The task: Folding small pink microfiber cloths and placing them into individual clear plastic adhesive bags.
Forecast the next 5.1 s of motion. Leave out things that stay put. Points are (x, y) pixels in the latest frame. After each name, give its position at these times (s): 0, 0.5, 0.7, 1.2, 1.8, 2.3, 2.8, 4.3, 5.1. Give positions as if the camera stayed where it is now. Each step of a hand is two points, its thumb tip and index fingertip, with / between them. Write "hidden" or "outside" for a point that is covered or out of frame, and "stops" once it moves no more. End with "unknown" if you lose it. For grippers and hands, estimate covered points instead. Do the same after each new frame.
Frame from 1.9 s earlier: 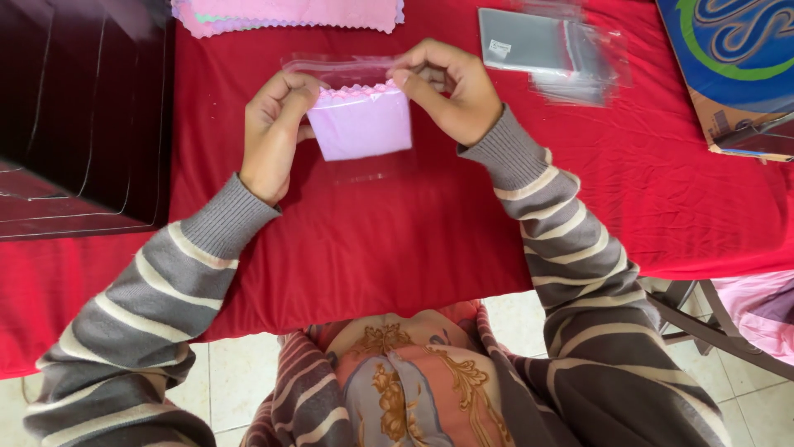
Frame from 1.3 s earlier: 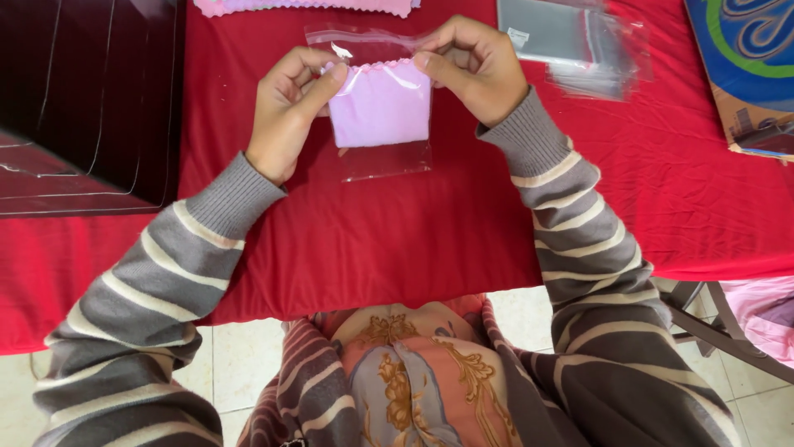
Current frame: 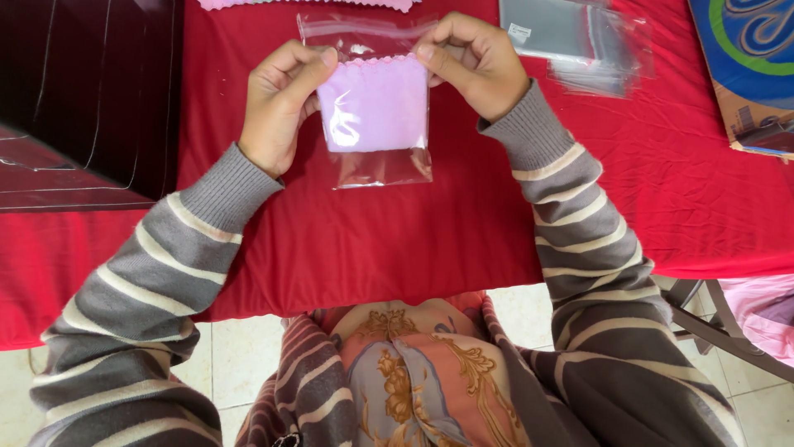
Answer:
folded pink microfiber cloth: (376, 106) (378, 98) (391, 113) (396, 136) (392, 138) (394, 137) (396, 137) (400, 120) (401, 135)
clear plastic adhesive bag: (375, 103) (378, 93) (391, 110) (396, 134) (394, 136) (394, 134) (398, 132) (400, 110) (403, 122)
left hand: (333, 57)/(326, 69) (326, 67)/(334, 60) (342, 80)/(345, 80) (359, 101)/(360, 100) (361, 100)/(363, 105) (362, 102)/(357, 104) (363, 102)/(362, 104) (357, 90)/(361, 92) (359, 89)/(348, 104)
right hand: (421, 49)/(417, 51) (421, 67)/(421, 58) (432, 79)/(428, 74) (436, 106)/(435, 96) (433, 105)/(430, 104) (431, 102)/(434, 105) (432, 99)/(434, 102) (444, 90)/(437, 79) (444, 98)/(455, 100)

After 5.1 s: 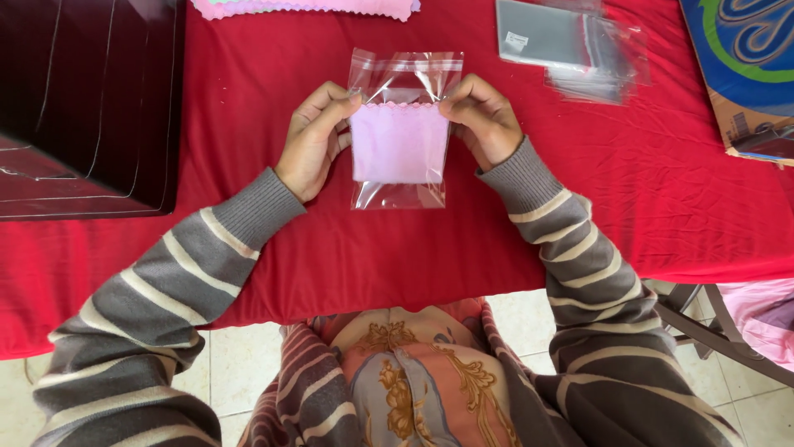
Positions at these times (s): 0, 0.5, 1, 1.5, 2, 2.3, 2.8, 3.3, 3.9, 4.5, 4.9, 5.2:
folded pink microfiber cloth: (399, 144) (399, 140) (379, 114) (383, 109) (394, 132) (392, 131) (396, 137) (397, 138) (397, 140) (397, 138) (408, 103) (422, 82)
clear plastic adhesive bag: (402, 130) (401, 123) (376, 99) (380, 99) (394, 112) (392, 110) (398, 115) (397, 116) (397, 120) (397, 116) (415, 82) (427, 73)
left hand: (358, 99)/(347, 114) (361, 102)/(357, 107) (331, 80)/(333, 86) (330, 79)/(339, 87) (346, 92)/(358, 93) (352, 97)/(355, 95) (360, 104)/(359, 99) (359, 103)/(361, 98) (360, 104)/(360, 102) (358, 102)/(360, 96) (354, 99)/(360, 68) (368, 114)/(363, 105)
right hand: (442, 107)/(453, 109) (439, 106)/(447, 106) (420, 134)/(415, 118) (431, 121)/(420, 100) (437, 102)/(436, 111) (435, 103)/(429, 106) (435, 103)/(441, 103) (435, 106)/(441, 104) (435, 105)/(440, 107) (439, 99)/(444, 104) (450, 91)/(459, 85) (469, 73)/(479, 70)

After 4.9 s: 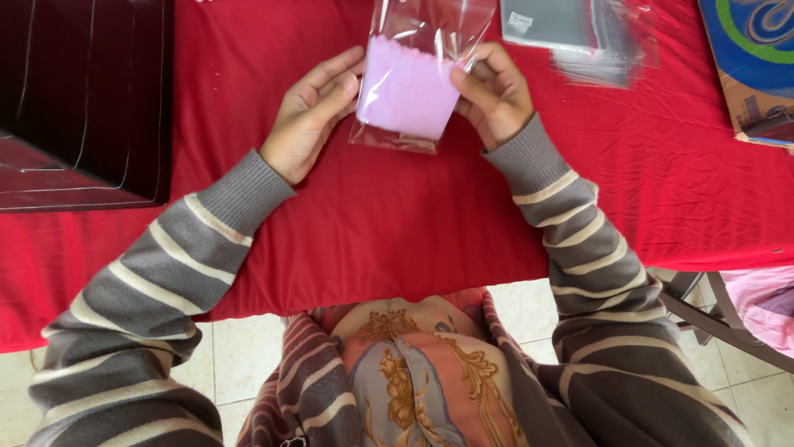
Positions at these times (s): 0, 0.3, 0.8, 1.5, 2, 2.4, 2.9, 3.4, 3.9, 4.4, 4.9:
folded pink microfiber cloth: (409, 88) (424, 66) (431, 59) (422, 70) (393, 121) (392, 125) (392, 129) (393, 122) stops
clear plastic adhesive bag: (417, 66) (429, 56) (437, 49) (429, 57) (394, 95) (395, 101) (394, 103) (395, 94) (394, 91) (395, 97) (399, 90)
left hand: (353, 84)/(359, 51) (367, 100)/(363, 91) (364, 94)/(364, 88) (346, 82)/(346, 82) (356, 82)/(345, 97) (351, 80)/(349, 98) (353, 78)/(344, 101) (355, 83)/(357, 89) (359, 90)/(348, 95) (358, 90)/(350, 92) (356, 86)/(363, 75)
right hand: (453, 75)/(463, 69) (473, 56)/(484, 53) (480, 52)/(493, 50) (471, 61)/(482, 60) (439, 91)/(432, 74) (436, 90)/(443, 92) (437, 89)/(445, 93) (439, 85)/(437, 78) (434, 92)/(442, 91) (436, 91)/(444, 89) (442, 83)/(447, 90)

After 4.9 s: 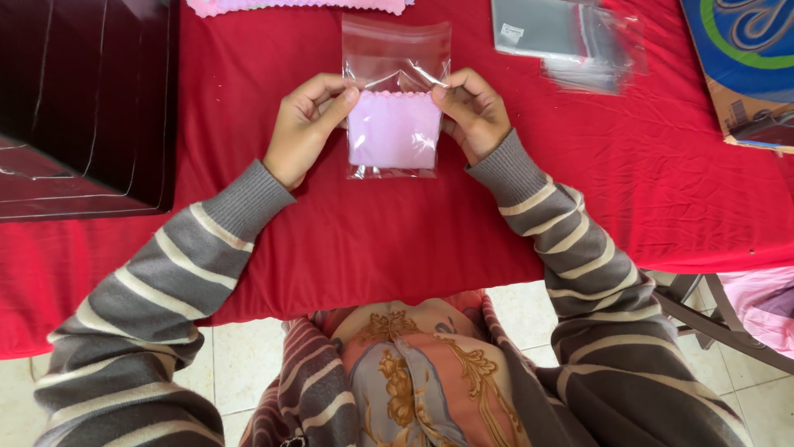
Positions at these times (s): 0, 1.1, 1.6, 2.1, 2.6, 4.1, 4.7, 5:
left hand: (353, 96)/(360, 86) (357, 97)/(354, 102) (356, 96)/(348, 109) (347, 88)/(349, 96) (348, 88)/(348, 92) (352, 97)/(345, 98) (359, 107)/(346, 103) (353, 98)/(347, 95)
right hand: (435, 93)/(441, 99) (437, 96)/(444, 100) (440, 98)/(446, 106) (432, 96)/(432, 94) (428, 99)/(433, 98) (428, 101)/(422, 95) (426, 107)/(429, 113) (426, 105)/(429, 113)

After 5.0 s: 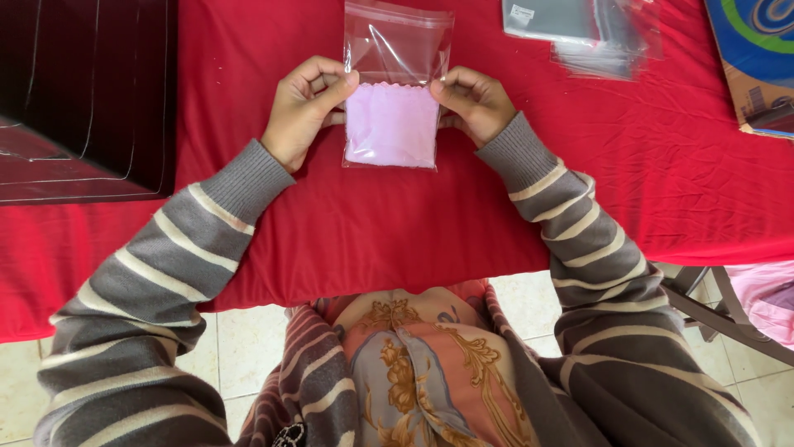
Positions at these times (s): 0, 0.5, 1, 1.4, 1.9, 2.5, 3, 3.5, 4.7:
folded pink microfiber cloth: (392, 125) (390, 126) (385, 129) (384, 129) (394, 130) (388, 128) (381, 119) (379, 119) (395, 100)
clear plastic adhesive bag: (395, 87) (387, 108) (384, 107) (383, 107) (388, 107) (388, 105) (377, 96) (377, 99) (401, 66)
left hand: (356, 79)/(350, 76) (402, 141)/(383, 76) (416, 171)/(390, 99) (418, 177)/(390, 99) (395, 120)/(379, 100) (368, 124)/(370, 88) (353, 96)/(358, 73) (341, 96)/(334, 101) (365, 88)/(355, 60)
right hand: (432, 88)/(435, 96) (401, 124)/(409, 71) (386, 146)/(394, 94) (388, 147)/(394, 97) (420, 98)/(397, 86) (432, 115)/(411, 83) (453, 81)/(441, 65) (425, 105)/(419, 99) (437, 82)/(442, 75)

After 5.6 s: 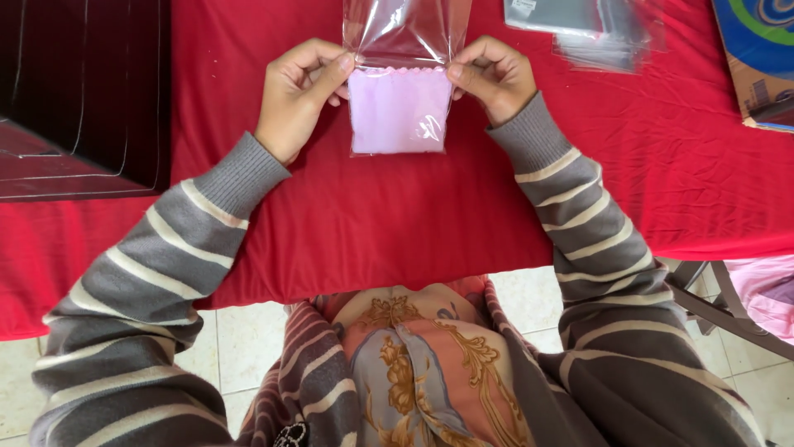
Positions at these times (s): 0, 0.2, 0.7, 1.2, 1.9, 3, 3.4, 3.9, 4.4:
folded pink microfiber cloth: (398, 110) (399, 109) (403, 94) (407, 85) (399, 90) (390, 100) (392, 105) (417, 69) (402, 105)
clear plastic adhesive bag: (402, 72) (403, 70) (411, 62) (415, 57) (405, 59) (396, 65) (396, 66) (412, 58) (394, 68)
left hand: (349, 59)/(354, 63) (351, 60)/(356, 60) (362, 113)/(379, 94) (361, 105)/(368, 99) (371, 99)/(368, 88) (356, 70)/(364, 59) (350, 66)/(354, 44) (407, 146)/(397, 66) (362, 83)/(389, 61)
right hand: (449, 69)/(454, 67) (453, 67)/(455, 65) (458, 60)/(465, 58) (466, 54)/(469, 54) (439, 87)/(434, 56) (441, 75)/(444, 73) (443, 73)/(442, 72) (429, 94)/(429, 76) (436, 94)/(437, 76)

